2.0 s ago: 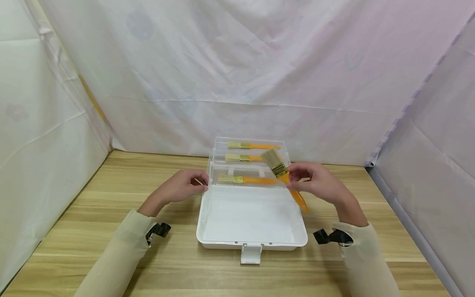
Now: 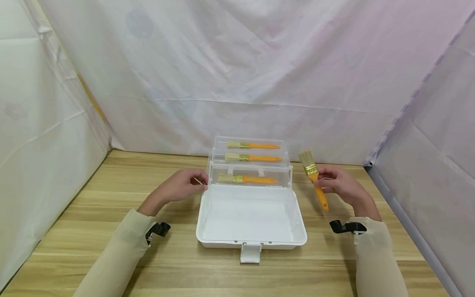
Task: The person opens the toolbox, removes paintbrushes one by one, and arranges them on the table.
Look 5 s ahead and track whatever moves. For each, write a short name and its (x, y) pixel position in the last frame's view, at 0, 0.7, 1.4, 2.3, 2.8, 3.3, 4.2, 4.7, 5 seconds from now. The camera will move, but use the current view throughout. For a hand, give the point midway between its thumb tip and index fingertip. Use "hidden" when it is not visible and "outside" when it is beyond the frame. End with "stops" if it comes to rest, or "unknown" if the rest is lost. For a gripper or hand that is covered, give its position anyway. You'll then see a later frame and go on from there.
wide paintbrush with orange handle: (315, 180) (316, 186) (315, 190) (317, 189) (317, 188) (317, 188) (317, 189) stops
right hand: (316, 180) (316, 186) (317, 189) (319, 188) (320, 190) stops

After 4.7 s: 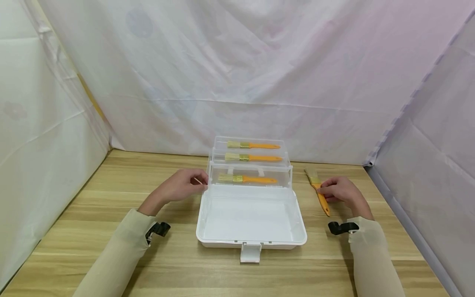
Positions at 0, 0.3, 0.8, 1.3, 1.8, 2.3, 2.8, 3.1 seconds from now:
right hand: (322, 191) (322, 191) (324, 187) (317, 174) (310, 170) (300, 172) (284, 176) (273, 178)

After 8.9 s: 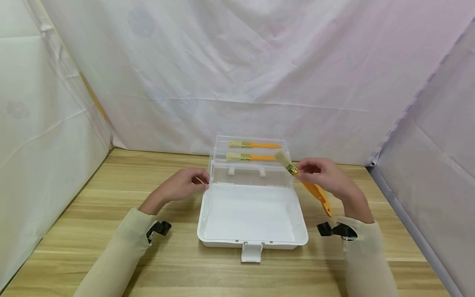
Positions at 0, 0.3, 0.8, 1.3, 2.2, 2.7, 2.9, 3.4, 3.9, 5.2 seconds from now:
medium paintbrush with orange handle: (299, 176) (309, 175) (317, 174) (324, 177) (333, 182) (337, 185) (337, 185) (337, 188) stops
right hand: (298, 174) (307, 172) (317, 171) (323, 174) (334, 178) (338, 180) (339, 182) (341, 184) stops

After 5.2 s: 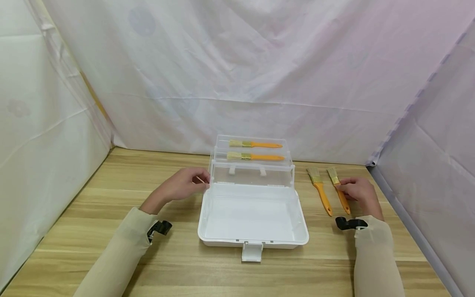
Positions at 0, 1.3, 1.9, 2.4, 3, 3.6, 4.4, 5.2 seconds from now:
right hand: (342, 187) (343, 187) (344, 181) (331, 170) (312, 168) (298, 176) (294, 184) (294, 184)

